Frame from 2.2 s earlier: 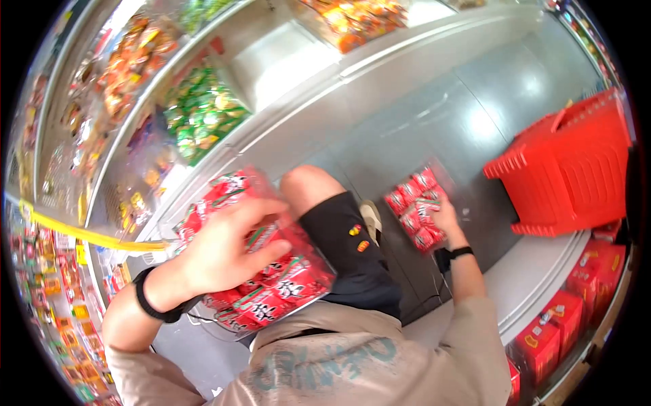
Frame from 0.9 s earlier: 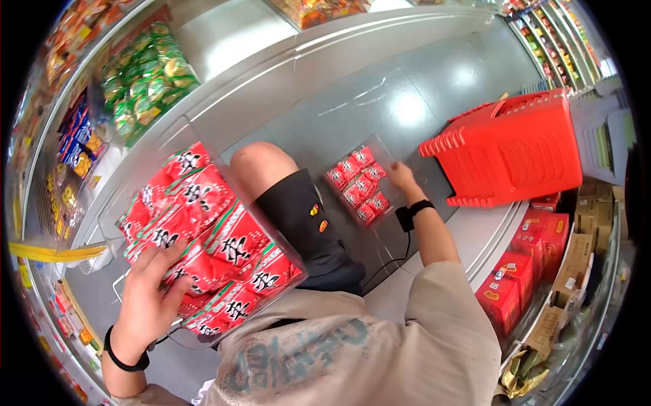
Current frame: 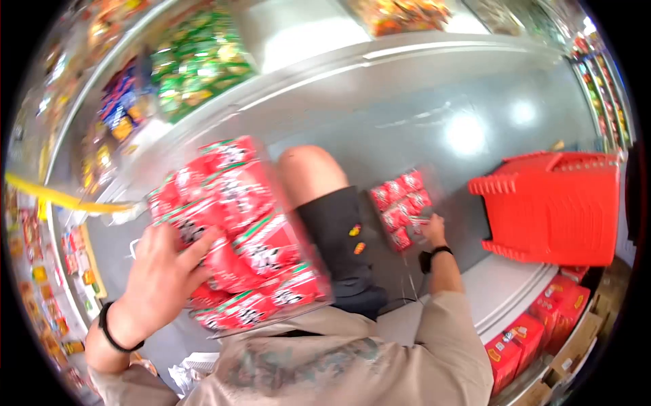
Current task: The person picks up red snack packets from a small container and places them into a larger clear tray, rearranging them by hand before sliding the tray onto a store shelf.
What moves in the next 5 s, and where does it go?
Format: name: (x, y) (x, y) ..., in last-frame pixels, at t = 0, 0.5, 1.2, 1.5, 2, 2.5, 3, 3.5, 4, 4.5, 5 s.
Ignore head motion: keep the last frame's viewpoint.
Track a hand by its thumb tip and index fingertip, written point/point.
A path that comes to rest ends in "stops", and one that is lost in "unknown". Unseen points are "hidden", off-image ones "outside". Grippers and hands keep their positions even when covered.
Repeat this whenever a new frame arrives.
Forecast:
large clear tray of red packets: (236, 231) (196, 257) (192, 263) (225, 255) (262, 236) (197, 247) (149, 300) (177, 278) (230, 241) (225, 235) (243, 229)
red snack packet: (219, 266) (204, 279) hidden hidden hidden hidden hidden hidden hidden hidden hidden
red snack packet: (418, 225) (369, 223) (243, 263) (271, 255) (277, 254) (272, 250) (264, 250) stops
red snack packet: (401, 240) (401, 240) (401, 240) (401, 240) (397, 239) (414, 238) (332, 250) (211, 265) stops
left hand: (201, 273)/(209, 233) (196, 280)/(185, 229) (219, 264)/(233, 245) (246, 265)/(260, 243) (261, 266)/(277, 242) (241, 291)/(246, 250) (175, 329)/(148, 263) (174, 337)/(170, 319) (200, 338)/(200, 326) (183, 320)/(191, 305) (206, 331)/(194, 301)
right hand: (419, 226)/(429, 218) (385, 223)/(406, 171) (250, 253)/(242, 210) (408, 149)/(410, 140) (398, 233)/(400, 231) (413, 232)/(421, 216) (307, 286)/(331, 239) (213, 322)/(200, 286) (438, 181)/(441, 184) (415, 182)/(420, 183) (395, 220)/(408, 202)

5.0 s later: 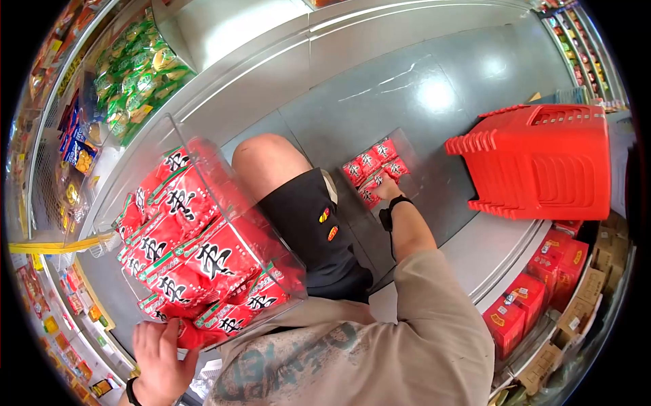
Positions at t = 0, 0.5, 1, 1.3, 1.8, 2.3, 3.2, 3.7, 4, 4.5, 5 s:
large clear tray of red packets: (203, 239) (196, 240) (152, 283) (117, 336) (160, 293) (157, 284) (163, 275) (165, 273) (164, 270) (170, 276) (208, 252)
red snack packet: (370, 195) (374, 200) (405, 168) (172, 385) (197, 352) (206, 342) (203, 335) (202, 326) (204, 323) (209, 325) (218, 326)
left hand: (193, 347)/(171, 321) (203, 342)/(176, 309) (193, 360)/(156, 313) (185, 385)/(118, 339) (204, 348)/(202, 339) (198, 347)/(201, 336) (187, 350)/(192, 337) (188, 349)/(190, 336) (189, 344)/(194, 328) (196, 349)/(197, 332) (213, 361)/(195, 333)
right hand: (372, 193)/(384, 173) (368, 193)/(372, 182) (424, 148)/(426, 138) (216, 355)/(202, 339) (216, 340)/(199, 330) (247, 334)/(227, 328) (232, 345)/(195, 336) (233, 336)/(190, 321) (226, 335)/(193, 319) (241, 365)/(214, 345) (384, 179)/(397, 169)

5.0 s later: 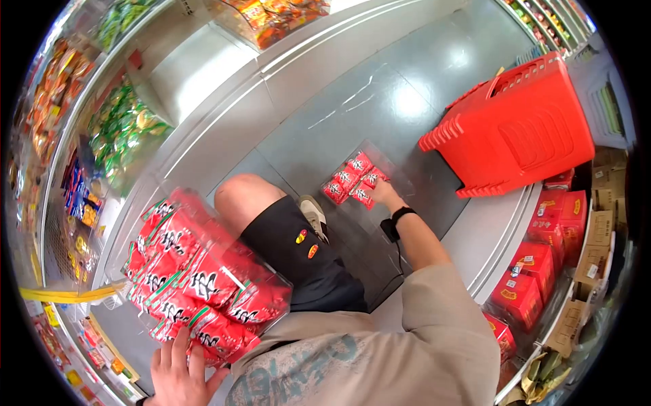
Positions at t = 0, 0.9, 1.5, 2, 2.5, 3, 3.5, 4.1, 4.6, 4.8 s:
large clear tray of red packets: (203, 272) (191, 276) (184, 277) (186, 280) (181, 288) (183, 277) (199, 272) (186, 270) (184, 283) (184, 283)
red snack packet: (364, 194) (369, 202) (256, 309) (241, 304) (244, 302) (253, 292) (250, 310) (246, 293) (239, 308) (239, 308)
red snack packet: (375, 179) (375, 179) (375, 179) (375, 179) (375, 179) (375, 179) (372, 179) (372, 192) (337, 148) (185, 203)
left hand: (219, 369)/(198, 340) (222, 352)/(210, 327) (214, 345)/(200, 318) (213, 344)/(195, 326) (219, 339)/(210, 304) (234, 323)/(237, 291) (234, 329)/(234, 294) (229, 305)/(236, 286) (166, 301)/(165, 250) (99, 265)/(119, 226)
right hand: (364, 191)/(375, 179) (362, 209)/(374, 186) (244, 340)/(206, 303) (245, 335)/(220, 311) (262, 329)/(231, 316) (272, 325)/(257, 317) (368, 174)/(377, 166) (359, 192)/(368, 181) (291, 182)/(284, 145) (132, 281)/(105, 235)

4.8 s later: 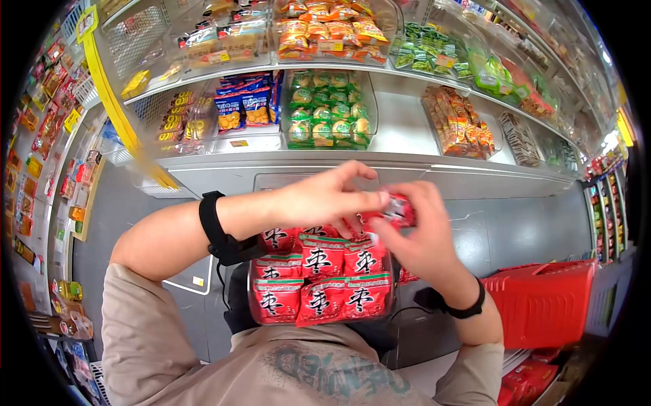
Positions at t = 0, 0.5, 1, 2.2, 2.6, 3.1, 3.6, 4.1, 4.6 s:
large clear tray of red packets: (320, 254) (320, 254) (337, 250) (324, 242) (319, 251) (319, 251) (336, 250) (344, 246) (343, 248)
red snack packet: (392, 211) (284, 200) (302, 197) (292, 192) hidden hidden hidden hidden hidden
red snack packet: (413, 271) (413, 271) (413, 271) (412, 288) (463, 232) (321, 200) (327, 196) (338, 190) hidden
left hand: (380, 199)/(373, 187) (279, 197)/(284, 183) (288, 202)/(306, 186) (287, 210)/(294, 182) (307, 194)/(312, 175) (319, 192)/(330, 162) (311, 192)/(317, 180) (316, 202)/(326, 180) (318, 203)/(326, 183)
right hand: (374, 226)/(392, 188) (418, 217)/(424, 206) (422, 275)/(425, 274) (411, 294)/(414, 283) (460, 245)/(467, 219) (333, 204)/(344, 168) (445, 237)/(448, 239) (402, 286)/(409, 270) (402, 282)/(409, 272)

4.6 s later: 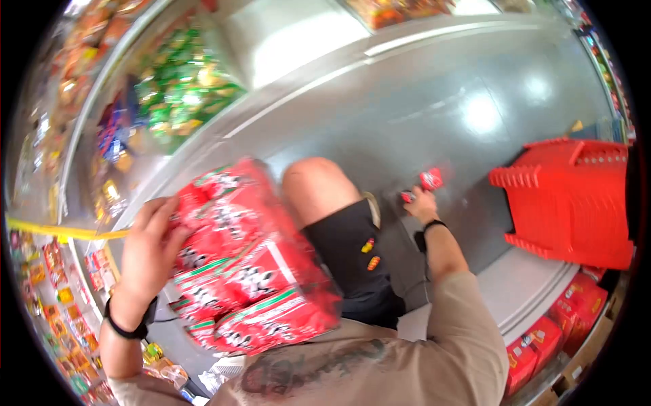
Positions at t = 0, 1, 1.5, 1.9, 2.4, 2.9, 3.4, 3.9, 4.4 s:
large clear tray of red packets: (249, 259) (209, 293) (230, 287) (253, 270) (264, 257) (214, 277) (205, 288) (205, 288) (214, 282)
red snack packet: (409, 197) (188, 214) (222, 198) (221, 185) (217, 188) (222, 190) (223, 187) stops
red snack packet: (431, 180) (431, 180) (431, 180) (430, 177) (424, 186) (439, 179) (227, 203) (194, 243) (190, 254)
left hand: (180, 233)/(176, 201) (170, 224)/(176, 197) (214, 240)/(196, 182) (184, 219)/(196, 179) (203, 210)/(201, 174) (184, 235)/(191, 192) (113, 287)/(125, 242) (152, 289)/(137, 260) (172, 300)/(141, 268)
right hand: (406, 206)/(412, 191) (187, 236)/(198, 169) (430, 142)/(440, 144) (427, 184)/(441, 171) (416, 192)/(423, 179) (430, 181)/(446, 171) (152, 301)/(141, 247) (242, 263)/(241, 207) (324, 313)/(324, 255)

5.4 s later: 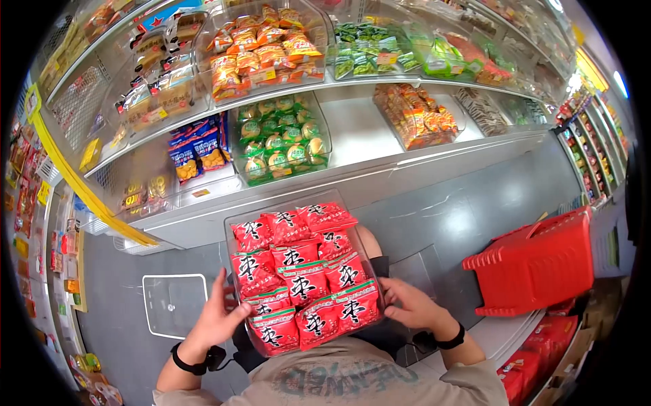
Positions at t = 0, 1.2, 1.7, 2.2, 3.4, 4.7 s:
large clear tray of red packets: (302, 274) (360, 246) (398, 179) (390, 164) (369, 127) (369, 123)
left hand: (248, 306)/(221, 271) (302, 261)/(296, 225) (352, 173)/(342, 154) (352, 162)/(340, 148) (342, 146)/(335, 131) (347, 155)/(343, 117)
right hand: (381, 317)/(378, 281) (400, 322)/(409, 272) (443, 246)/(445, 194) (438, 216)/(433, 172) (403, 159)/(421, 130) (392, 152)/(403, 142)

